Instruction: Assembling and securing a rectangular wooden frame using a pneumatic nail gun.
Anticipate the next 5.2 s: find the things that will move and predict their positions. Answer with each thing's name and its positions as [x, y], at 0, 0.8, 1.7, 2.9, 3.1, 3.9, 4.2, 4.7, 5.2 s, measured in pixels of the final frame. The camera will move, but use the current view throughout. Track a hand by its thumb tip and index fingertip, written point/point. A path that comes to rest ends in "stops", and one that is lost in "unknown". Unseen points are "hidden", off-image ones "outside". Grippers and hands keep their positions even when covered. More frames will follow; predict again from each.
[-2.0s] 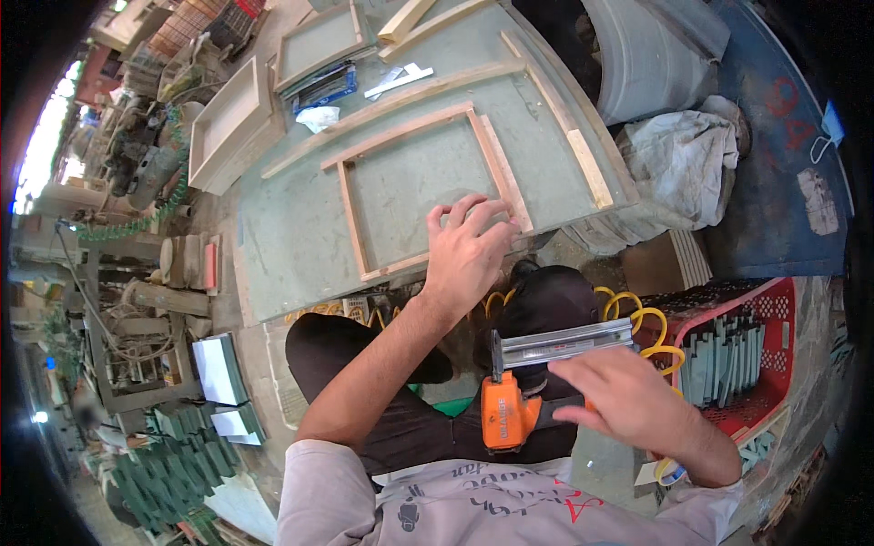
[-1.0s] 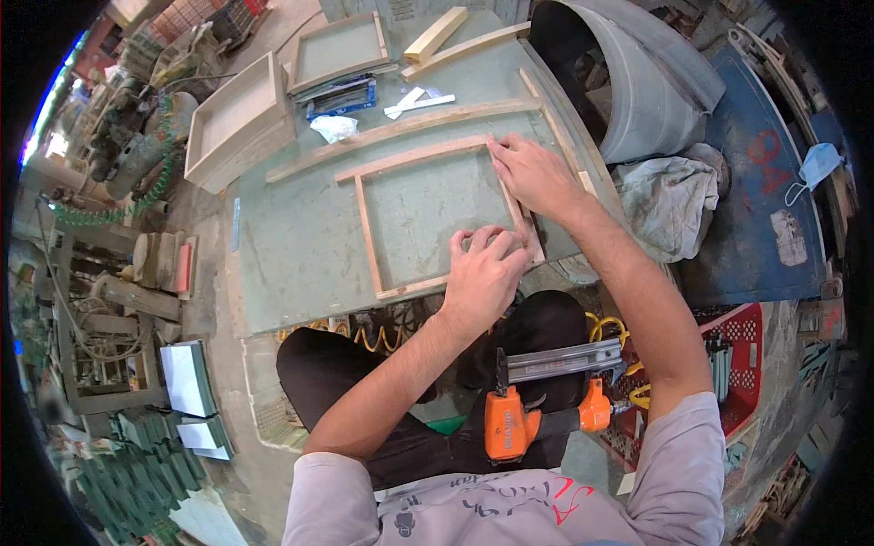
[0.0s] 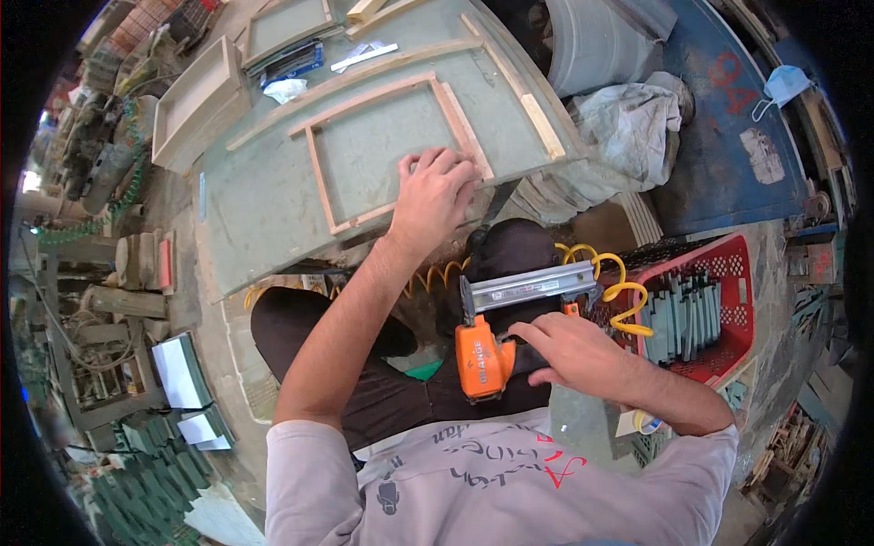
orange pneumatic nail gun: [516, 334] [543, 267] [543, 236] stops
right hand: [538, 372]/[511, 325] [571, 288]/[543, 253] [582, 257]/[543, 221] [578, 255]/[544, 223] [579, 255]/[544, 222] stops

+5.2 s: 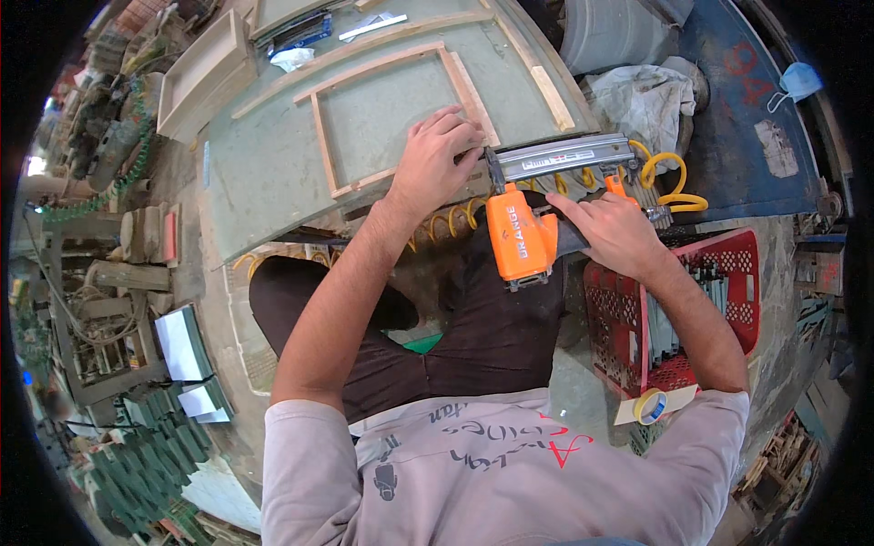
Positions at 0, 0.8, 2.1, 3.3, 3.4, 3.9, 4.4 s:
orange pneumatic nail gun: [550, 209] [554, 213] [542, 281] [522, 327] [519, 328] [508, 331] [508, 331]
left hand: [474, 151]/[477, 137] [474, 152]/[478, 135] [473, 153]/[480, 137] [353, 198]/[330, 180] [352, 203]/[329, 183] [358, 200]/[338, 186] [360, 202]/[345, 193]
right hand: [592, 234]/[555, 195] [592, 235]/[558, 199] [562, 303]/[541, 258] [555, 373]/[520, 323] [543, 378]/[517, 332] [382, 178]/[389, 169] [366, 177]/[383, 175]

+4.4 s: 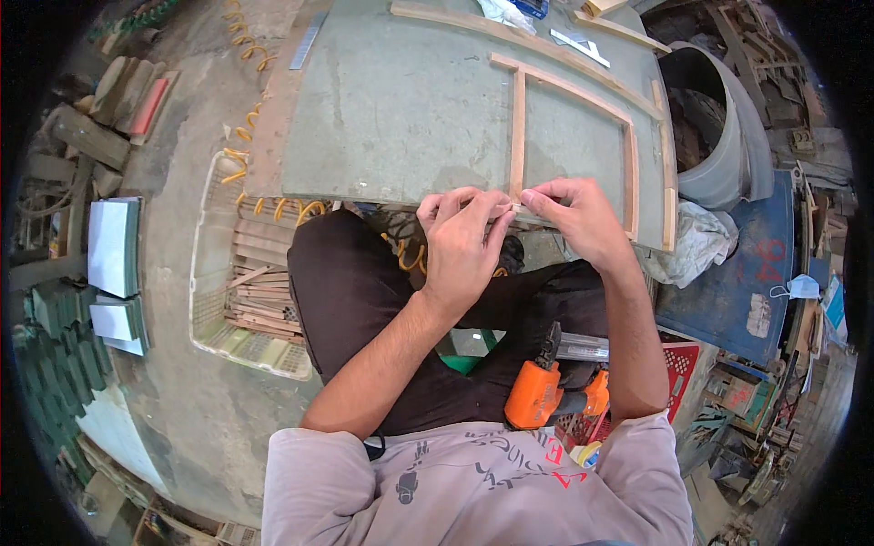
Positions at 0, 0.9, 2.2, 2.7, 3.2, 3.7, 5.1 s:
left hand: [507, 216]/[504, 201] [506, 216]/[503, 205] [506, 217]/[502, 202] [496, 215]/[505, 209] [480, 199]/[484, 195] [464, 175]/[465, 169] [521, 210]/[510, 157]
right hand: [526, 196]/[526, 197] [520, 200]/[523, 203] [521, 198]/[523, 202] [581, 254]/[589, 246] [607, 375]/[609, 368] [616, 380]/[604, 375] [576, 443]/[569, 435]

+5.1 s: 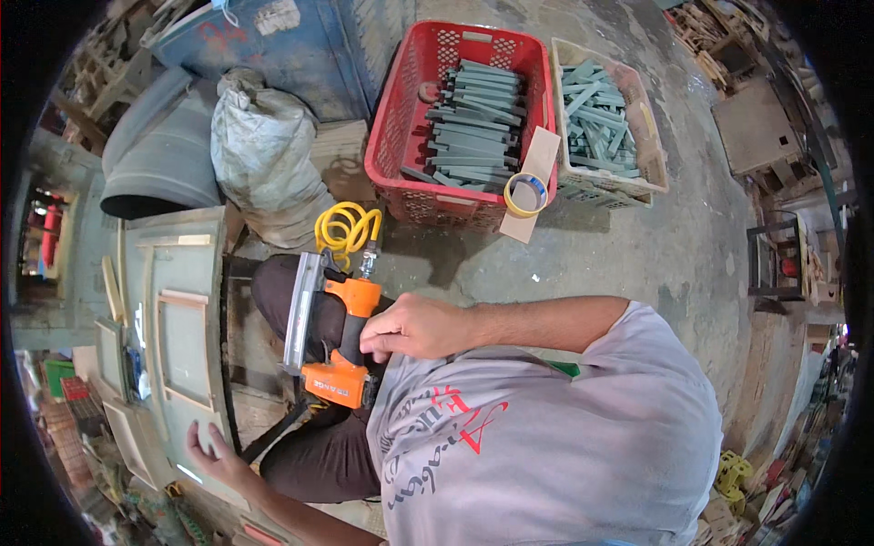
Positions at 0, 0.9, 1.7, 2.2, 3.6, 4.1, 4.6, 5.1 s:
yellow tape roll: [524, 194] [481, 210] [409, 283] [408, 278] [409, 278] [410, 275] [409, 273] [446, 209]
brown cardboard strip: [531, 180] [494, 182] [463, 212] [466, 208] [462, 213] [461, 213] [458, 215] [494, 176]
left hand: [206, 427]/[191, 428] [334, 357]/[326, 346] [390, 322]/[355, 298] [383, 326]/[371, 326] [365, 325]/[373, 334] [352, 330]/[369, 351] [383, 320]/[387, 315] [406, 327]/[400, 326]
right hand: [372, 354]/[371, 353] [470, 220]/[467, 211] [400, 265]/[397, 252] [400, 262]/[397, 247] [403, 263]/[399, 249] [405, 260]/[402, 246] [404, 258]/[403, 245] [446, 210]/[449, 195]

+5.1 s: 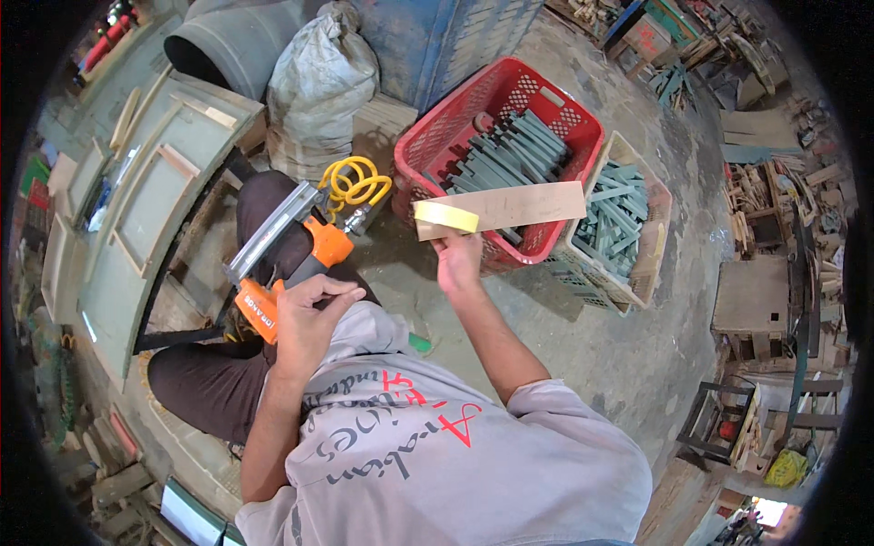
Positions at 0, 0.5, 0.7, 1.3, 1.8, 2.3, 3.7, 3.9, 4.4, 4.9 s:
yellow tape roll: [445, 217] [512, 204] [506, 203] [519, 225] [539, 213] hidden [539, 218] stops
brown cardboard strip: [503, 209] [540, 209] [538, 209] [542, 214] [534, 218] stops
left hand: [356, 294]/[351, 290] [357, 292]/[344, 296] [358, 292]/[346, 296] [358, 293]/[348, 295] [352, 291]/[343, 294] [351, 282]/[356, 275] [309, 311]/[317, 286] [316, 317]/[322, 294] [303, 317]/[304, 308] [297, 318]/[302, 305]
right hand: [445, 219]/[454, 208] [503, 208]/[507, 203] [502, 213]/[507, 206] [519, 228]/[535, 217] [547, 224]/[560, 224] [523, 202]/[519, 209] [316, 311]/[310, 310] [319, 311]/[325, 314] [311, 315]/[320, 303] [304, 320]/[312, 307]

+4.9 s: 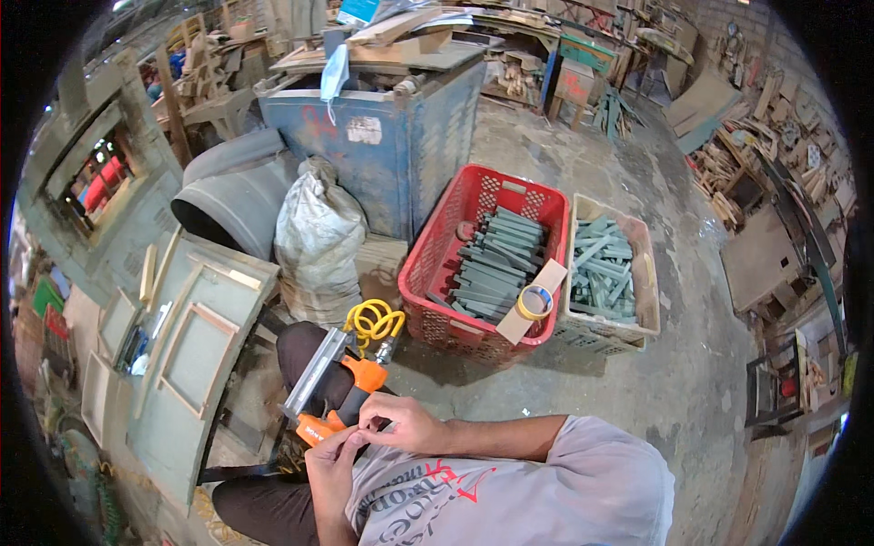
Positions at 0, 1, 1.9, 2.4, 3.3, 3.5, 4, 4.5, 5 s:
left hand: [355, 437]/[356, 427] [330, 440]/[338, 450] [335, 428]/[326, 418] [331, 424]/[323, 428] [295, 438]/[299, 439] [297, 443]/[295, 436] [309, 444]/[310, 445] [270, 468]/[289, 476] [292, 457]/[285, 450]
right hand: [362, 436]/[366, 426] [362, 425]/[339, 408] [357, 420]/[333, 373] [337, 406]/[320, 376] [324, 423]/[301, 387] [326, 430]/[301, 394] [349, 472]/[310, 417] [319, 396]/[285, 405] [323, 425]/[287, 412]

